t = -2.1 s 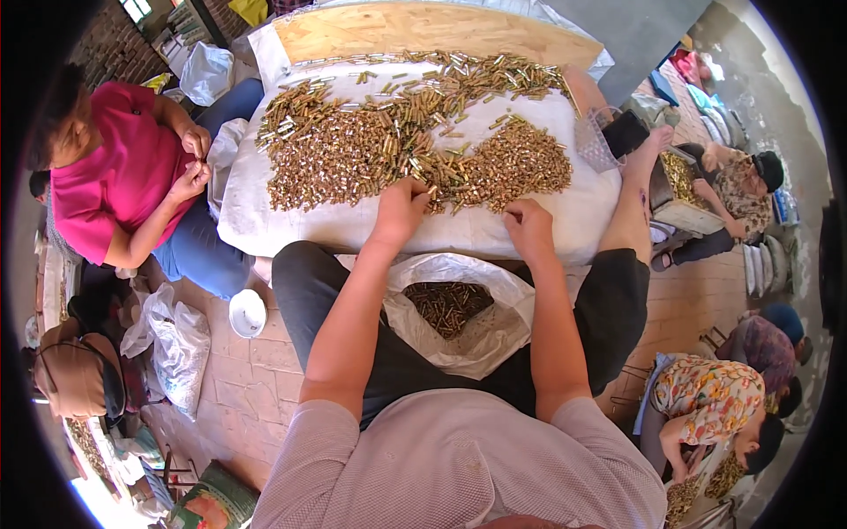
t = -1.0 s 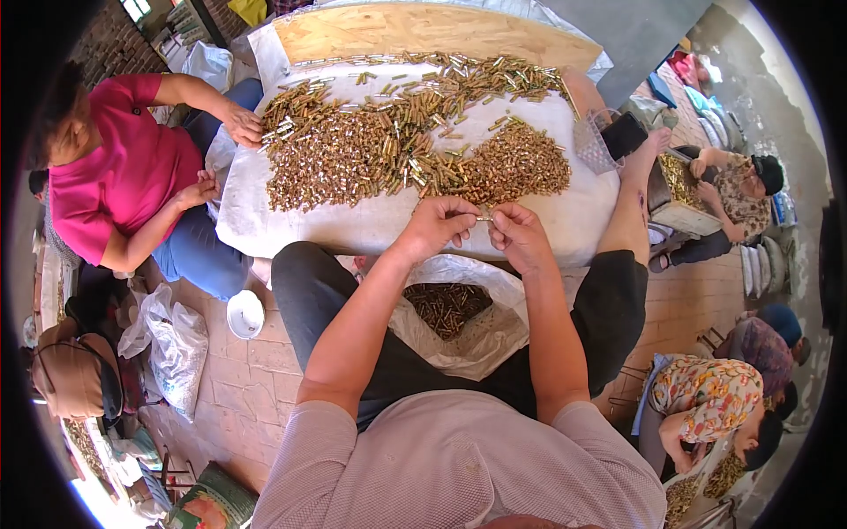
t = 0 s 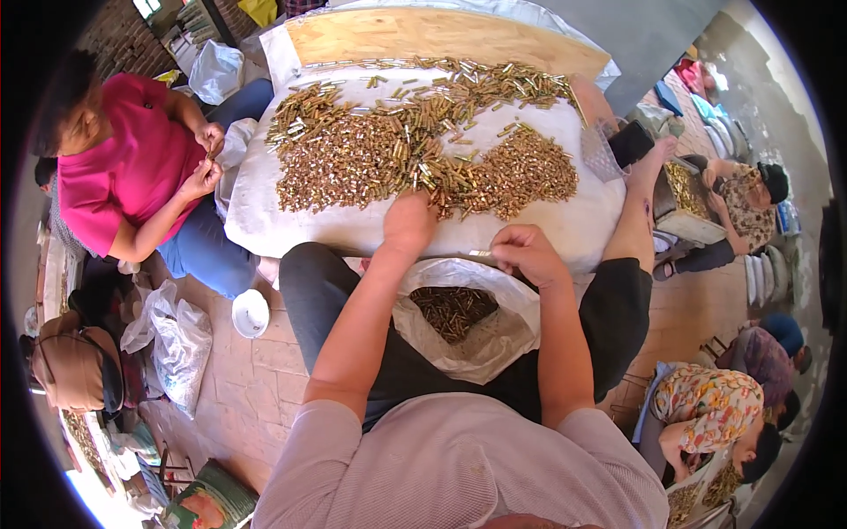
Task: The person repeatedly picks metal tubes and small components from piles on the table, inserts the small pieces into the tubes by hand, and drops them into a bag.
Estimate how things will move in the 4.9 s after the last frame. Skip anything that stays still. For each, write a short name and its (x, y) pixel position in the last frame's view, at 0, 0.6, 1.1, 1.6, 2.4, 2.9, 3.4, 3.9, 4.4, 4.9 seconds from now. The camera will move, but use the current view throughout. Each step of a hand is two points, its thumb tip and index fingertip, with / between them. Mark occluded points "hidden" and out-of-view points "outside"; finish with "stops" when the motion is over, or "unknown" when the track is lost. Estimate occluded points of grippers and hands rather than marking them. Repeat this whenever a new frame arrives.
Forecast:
brass-colored metal tube: hidden (431, 198) (453, 203) (469, 216) (482, 224) (488, 225) (492, 224) (472, 257) hidden hidden
left hand: (436, 209)/(430, 203) (432, 206)/(426, 205) (454, 201)/(453, 196) (464, 206)/(463, 203) (474, 212)/(472, 210) unknown
right hand: (501, 243)/(501, 245) (519, 219)/(520, 215) (521, 217)/(519, 213) (499, 218)/(500, 218) (494, 221)/(492, 217) (499, 220)/(494, 217) (503, 220)/(497, 215) (479, 248)/(476, 247) (512, 227)/(513, 222) (510, 222)/(509, 215)

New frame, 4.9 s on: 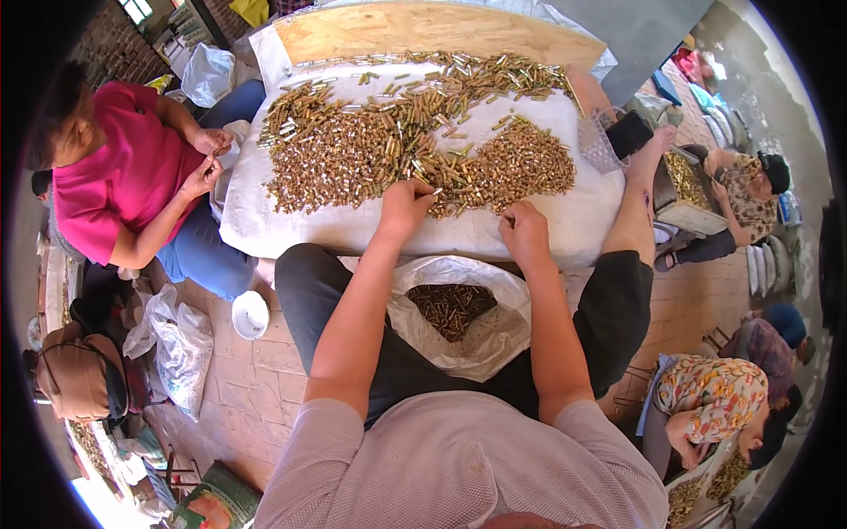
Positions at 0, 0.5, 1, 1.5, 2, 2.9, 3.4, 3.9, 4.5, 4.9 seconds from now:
brass-colored metal tube: (435, 192) (478, 215) (480, 218) (485, 220) (496, 224) hidden hidden hidden hidden hidden
brass-colored metal tube: hidden hidden hidden hidden hidden hidden (454, 199) (473, 213) (481, 218) (482, 219)
left hand: (431, 198)/(430, 192) (469, 221)/(472, 215) (472, 222)/(476, 218) (476, 223)/(481, 221) (487, 223)/(492, 221) (439, 196)/(432, 191) (447, 205)/(448, 197) (465, 218)/(469, 213) (473, 220)/(478, 216) (473, 220)/(478, 215)

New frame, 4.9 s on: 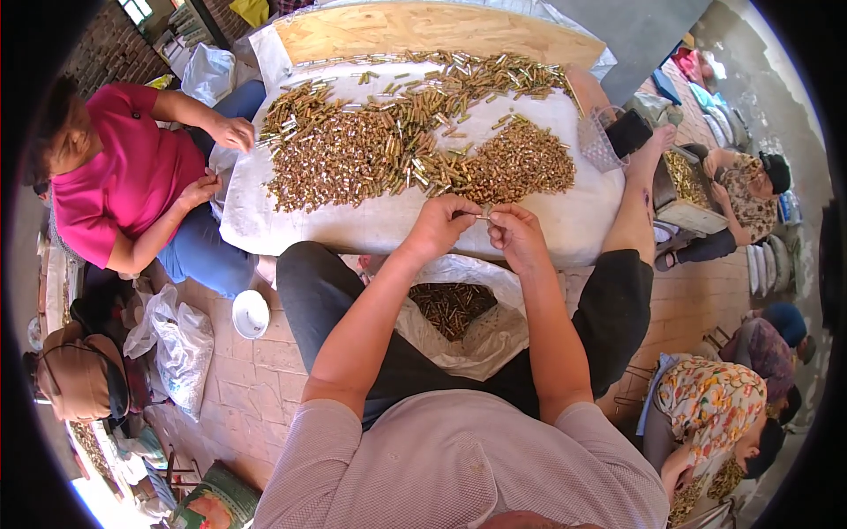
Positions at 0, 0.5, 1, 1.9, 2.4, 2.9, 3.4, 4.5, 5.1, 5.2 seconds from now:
brass-colored metal tube: (482, 218) (491, 221) (463, 262) hidden hidden hidden hidden hidden hidden hidden
brass-colored metal tube: hidden hidden hidden (462, 191) (475, 206) (477, 211) (487, 217) hidden hidden hidden
brass-colored metal tube: hidden hidden hidden hidden hidden hidden hidden (445, 195) (476, 198) (479, 201)
left hand: (473, 219)/(477, 214) (484, 222)/(490, 218) (443, 193)/(441, 183) (463, 200)/(465, 189) (464, 196)/(465, 193) (469, 201)/(468, 198) (477, 208)/(477, 207) (441, 202)/(438, 196) (473, 193)/(475, 186) (474, 192)/(475, 187)
right hand: (495, 214)/(494, 212) (500, 217)/(493, 211) (472, 262)/(472, 263) (495, 211)/(497, 206) (491, 212)/(487, 206) (488, 216)/(486, 211) (496, 214)/(492, 212) (502, 215)/(505, 208) (499, 207)/(496, 207) (498, 207)/(495, 206)

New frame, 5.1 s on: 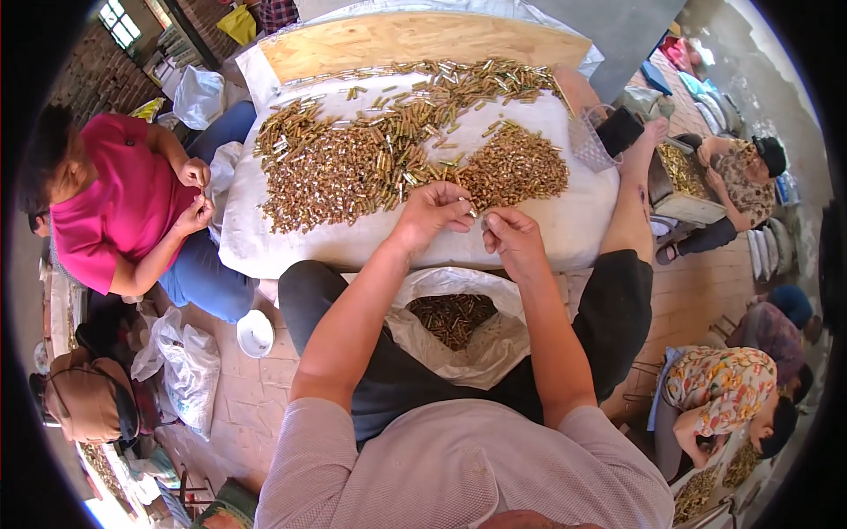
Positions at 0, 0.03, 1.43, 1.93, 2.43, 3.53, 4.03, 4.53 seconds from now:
brass-colored metal tube: (470, 209) (473, 212) (495, 222) (500, 221) (505, 222) (459, 285) hidden hidden
left hand: (467, 204)/(468, 197) (468, 203)/(468, 197) (483, 214)/(484, 214) (485, 215)/(486, 214) (490, 215)/(492, 216) (377, 148)/(421, 154) (369, 150)/(418, 152) (371, 150)/(420, 152)
right hand: (493, 217)/(490, 216) (493, 216)/(490, 216) (504, 217)/(504, 216) (507, 216)/(505, 214) (514, 213)/(509, 215) (466, 276)/(466, 275) (435, 267)/(428, 238) (423, 288)/(416, 253)

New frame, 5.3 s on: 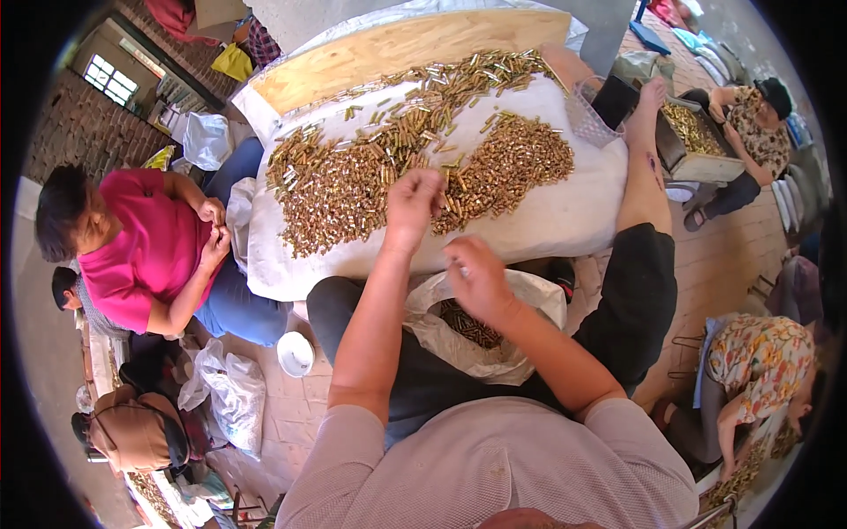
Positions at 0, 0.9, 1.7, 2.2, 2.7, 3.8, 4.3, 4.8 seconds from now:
brass-colored metal tube: hidden (460, 210) (480, 214) (483, 214) (486, 215) (486, 263) hidden hidden
left hand: (420, 168)/(433, 180) (460, 218)/(456, 209) (477, 220)/(480, 213) (480, 220)/(482, 213) (481, 220)/(484, 214) (426, 204)/(427, 195) (429, 214)/(428, 205) (448, 200)/(450, 192)
right hand: (456, 264)/(446, 250) (501, 220)/(501, 215) (499, 213)/(495, 205) (495, 216)/(492, 211) (497, 220)/(492, 214) (492, 262)/(490, 258) (519, 218)/(519, 212) (514, 215)/(512, 213)

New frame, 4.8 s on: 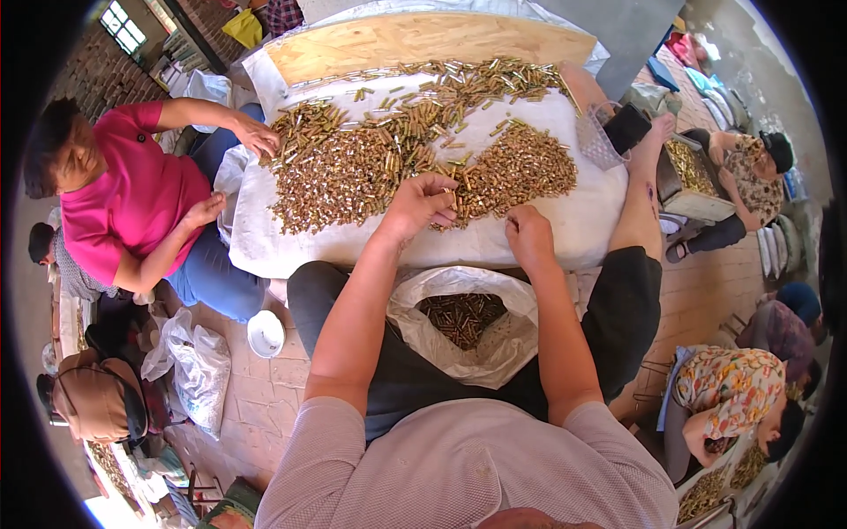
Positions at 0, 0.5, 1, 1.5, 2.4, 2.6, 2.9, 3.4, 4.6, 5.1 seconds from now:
brass-colored metal tube: (449, 192) (455, 198) (481, 214) (489, 220) (503, 229) (502, 226) (471, 253) hidden hidden hidden
small metal insert: hidden (508, 239) (501, 221) (496, 223) hidden hidden hidden hidden hidden hidden
left hand: (452, 196)/(455, 188) (456, 194)/(456, 192) (474, 205)/(474, 205) (482, 211)/(480, 211) (495, 222)/(493, 223) (490, 221)/(490, 222) (451, 189)/(445, 184) (424, 197)/(429, 187) (471, 201)/(468, 199) (477, 208)/(471, 205)
right hand: (512, 221)/(511, 219) (511, 241)/(509, 236) (508, 226)/(507, 219) (502, 226)/(500, 220) (511, 229)/(509, 227) (511, 226)/(510, 225) (486, 253)/(486, 252) (504, 228)/(501, 221) (491, 215)/(488, 213) (496, 215)/(494, 213)

